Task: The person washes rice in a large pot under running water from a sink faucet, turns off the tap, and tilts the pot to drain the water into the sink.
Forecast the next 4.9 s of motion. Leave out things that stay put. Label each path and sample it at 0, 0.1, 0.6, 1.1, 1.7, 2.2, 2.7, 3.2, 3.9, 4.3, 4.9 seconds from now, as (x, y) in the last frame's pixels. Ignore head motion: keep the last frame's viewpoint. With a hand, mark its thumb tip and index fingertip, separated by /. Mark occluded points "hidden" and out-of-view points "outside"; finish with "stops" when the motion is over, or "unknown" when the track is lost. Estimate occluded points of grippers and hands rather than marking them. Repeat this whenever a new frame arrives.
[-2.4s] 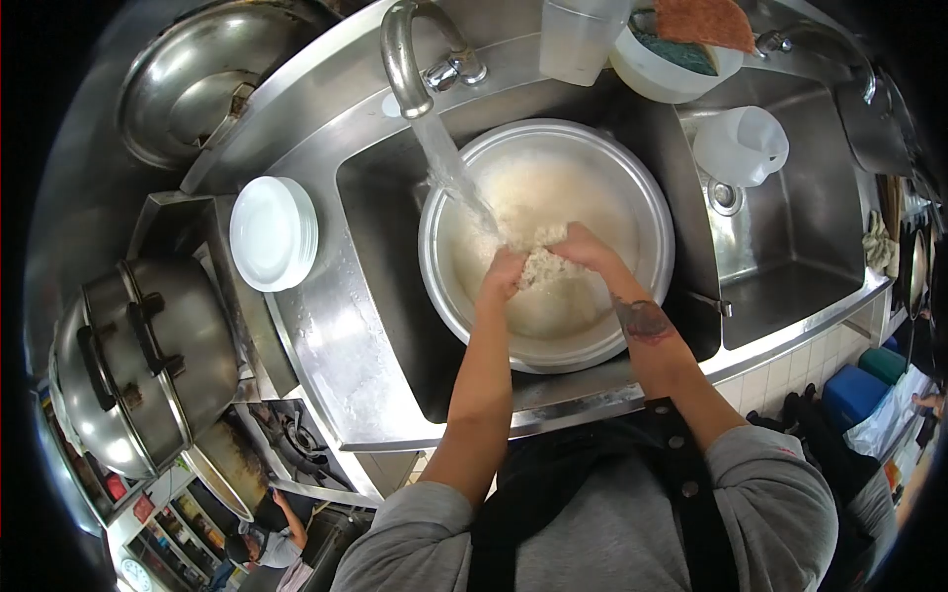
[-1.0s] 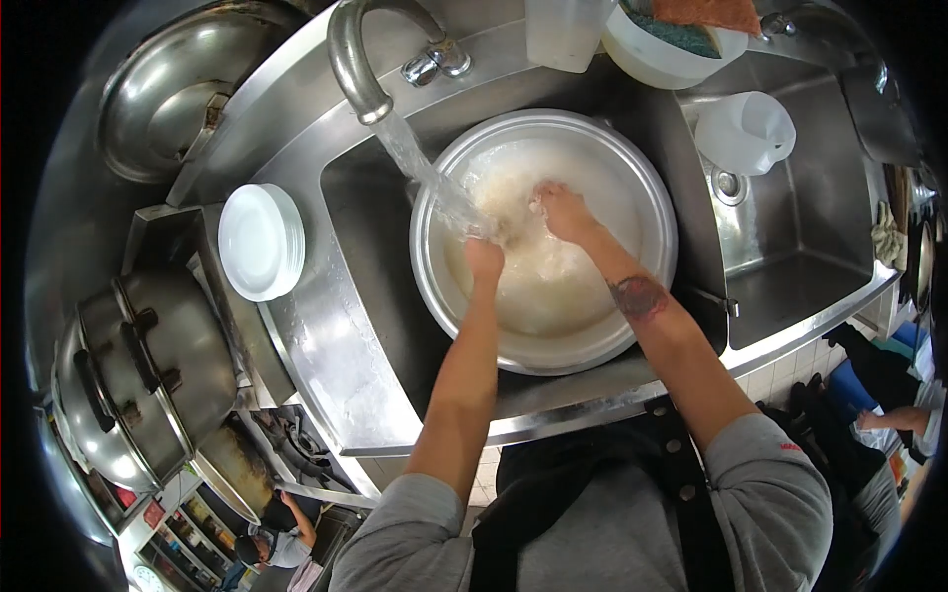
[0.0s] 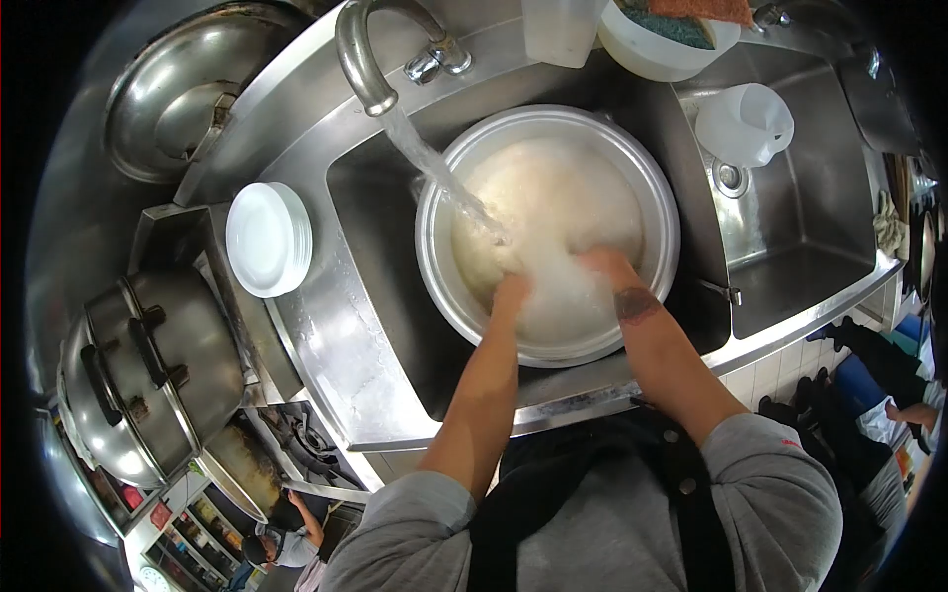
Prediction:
white rice: (545, 225) (545, 224) (543, 239) (539, 228) (541, 243) (526, 233) (536, 251) (539, 238) (543, 244) (539, 242) (531, 234)
left hand: (533, 273)/(521, 280) (538, 271)/(541, 281) (511, 234)/(504, 227) (514, 248)/(525, 244) (478, 219)/(472, 215) (495, 196)/(498, 200) (504, 191)/(503, 172) (507, 251)/(479, 242) (535, 257)/(548, 258) (476, 245)/(457, 237) (524, 239)/(528, 254)
right hand: (576, 260)/(585, 256) (572, 273)/(577, 269) (536, 233)/(549, 215) (545, 237)/(559, 209) (515, 209)/(523, 192) (504, 211)/(513, 189) (518, 190)/(523, 170) (578, 216)/(593, 210) (546, 248)/(551, 241) (557, 207)/(573, 174) (538, 253)/(543, 233)

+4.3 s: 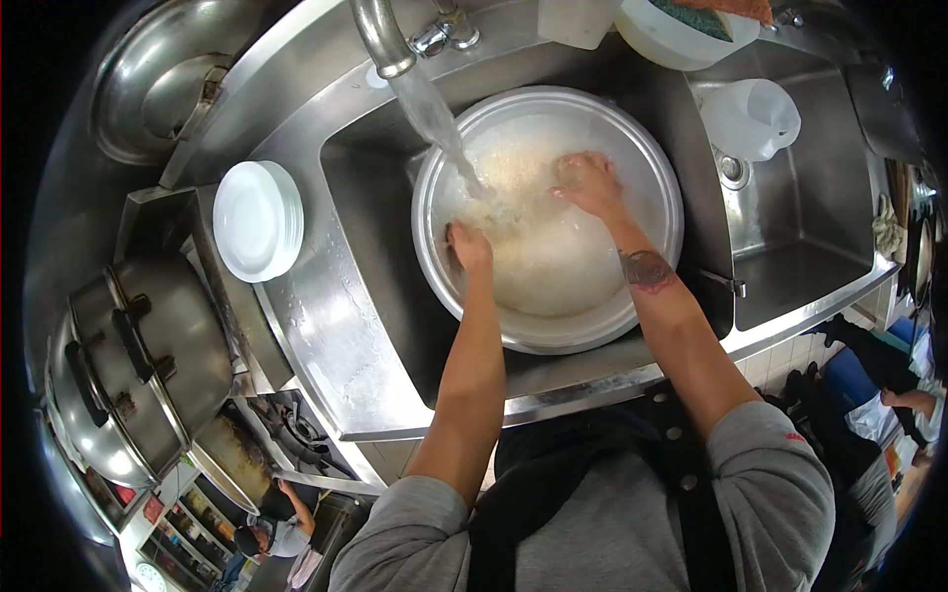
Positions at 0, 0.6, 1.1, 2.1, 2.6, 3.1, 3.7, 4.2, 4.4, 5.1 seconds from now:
left hand: (473, 228)/(454, 219) (525, 223)/(527, 238) (474, 201)/(468, 194) (509, 189)/(506, 169) (515, 228)/(489, 219) (541, 256)/(547, 262) (486, 220)/(471, 217) (527, 226)/(524, 223) (511, 218)/(503, 213) (502, 207)/(489, 198)
right hand: (560, 190)/(577, 158) (539, 237)/(544, 217) (561, 180)/(566, 150) (519, 173)/(523, 152) (579, 191)/(596, 187) (572, 259)/(586, 254) (570, 195)/(578, 167) (542, 230)/(550, 206) (531, 214)/(541, 191) (547, 201)/(552, 177)

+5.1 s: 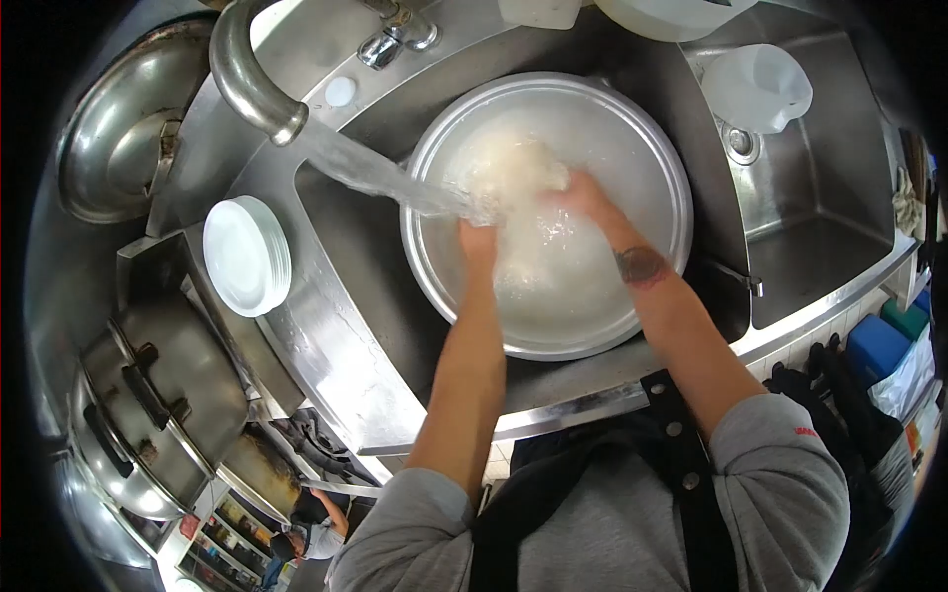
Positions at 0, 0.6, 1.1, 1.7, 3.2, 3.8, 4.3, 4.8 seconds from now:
white rice: (530, 212) (535, 227) (537, 223) (539, 221) (544, 231) (538, 211) (538, 219) (537, 226)
left hand: (497, 208)/(482, 198) (501, 208)/(483, 194) (492, 222)/(482, 208) (534, 262)/(539, 266) (506, 196)/(492, 177) (506, 258)/(496, 248) (556, 262)/(558, 257) (480, 229)/(474, 228)
right hand: (542, 198)/(546, 170) (516, 208)/(527, 190) (560, 168)/(562, 154) (584, 252)/(589, 239) (512, 181)/(524, 165) (598, 196)/(606, 189) (574, 263)/(584, 256) (551, 203)/(557, 176)

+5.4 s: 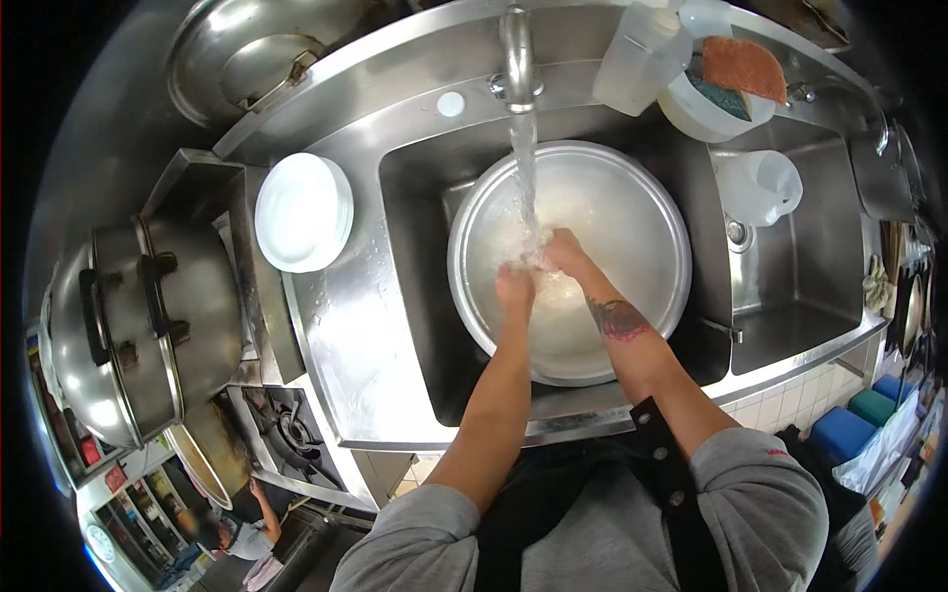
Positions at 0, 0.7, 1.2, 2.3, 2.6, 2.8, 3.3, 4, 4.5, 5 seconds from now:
chrome faucet handle: (502, 86) (502, 86) (502, 86) (489, 85) (485, 85) (481, 88) (477, 86) (507, 84) stops
white rice: (557, 266) (568, 282) (568, 282) (568, 282) (568, 282) (568, 282) (568, 282) (568, 279) (563, 294) (559, 307)
left hand: (529, 273)/(513, 267) (510, 246)/(522, 249) (530, 172)/(558, 173) (546, 186)/(550, 179) (555, 292)/(540, 257) (512, 335)/(470, 315) (486, 336)/(495, 338) (491, 335)/(492, 339) (512, 356)/(503, 357) (529, 363)/(519, 364)
right hand: (535, 248)/(540, 237) (525, 236)/(522, 225) (528, 191)/(532, 186) (521, 182)/(494, 174) (489, 94)/(482, 91) (482, 96)/(483, 95) (496, 93)/(483, 78) (661, 228)/(658, 198) (661, 229)/(657, 201) (656, 224)/(650, 202)

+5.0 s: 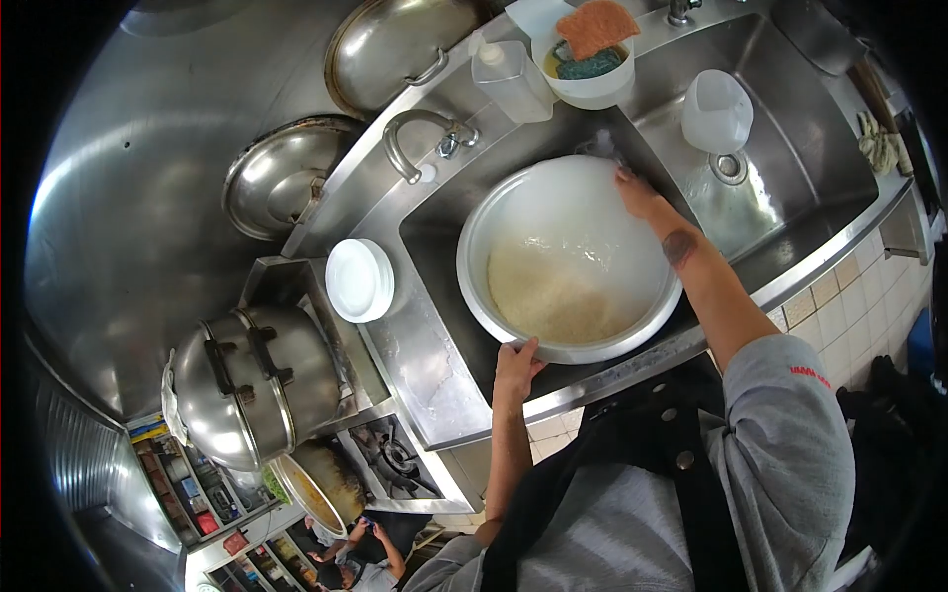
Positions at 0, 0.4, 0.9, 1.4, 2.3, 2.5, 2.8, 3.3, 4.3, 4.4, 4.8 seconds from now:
white rice: (557, 290) (560, 285) (564, 282) (567, 278) (577, 266) (575, 264) (577, 263) (579, 261) (585, 252) stops
left hand: (533, 337)/(533, 343) (530, 332)/(528, 339) (527, 325)/(526, 334) (530, 320)/(521, 324) (528, 306)/(519, 311) (529, 305)/(520, 310) (528, 302)/(520, 309) (527, 299)/(516, 306) (528, 289)/(516, 302) stops
right hand: (627, 192)/(616, 175) (583, 297)/(580, 254) (597, 349)/(588, 337) (598, 342)/(584, 329) (605, 332)/(592, 318) (604, 332)/(591, 318) (606, 331)/(592, 315) (606, 328)/(592, 314) (607, 318)/(592, 306) stops

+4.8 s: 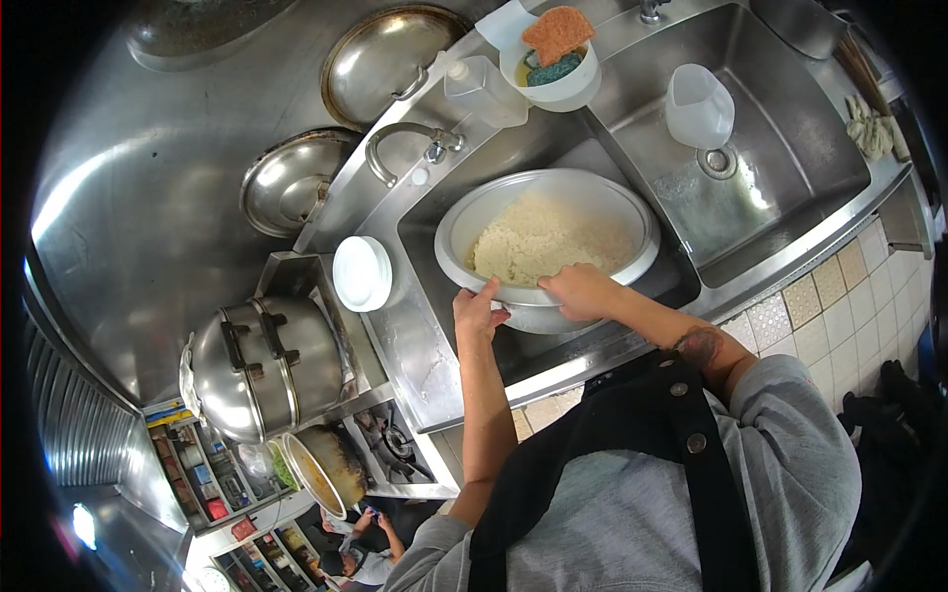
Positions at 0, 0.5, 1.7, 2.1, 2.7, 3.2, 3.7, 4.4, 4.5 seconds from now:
right hand: (567, 305)/(553, 290) (567, 298)/(552, 286) (567, 292)/(550, 280) (568, 292)/(551, 280) (567, 287)/(550, 277) stops

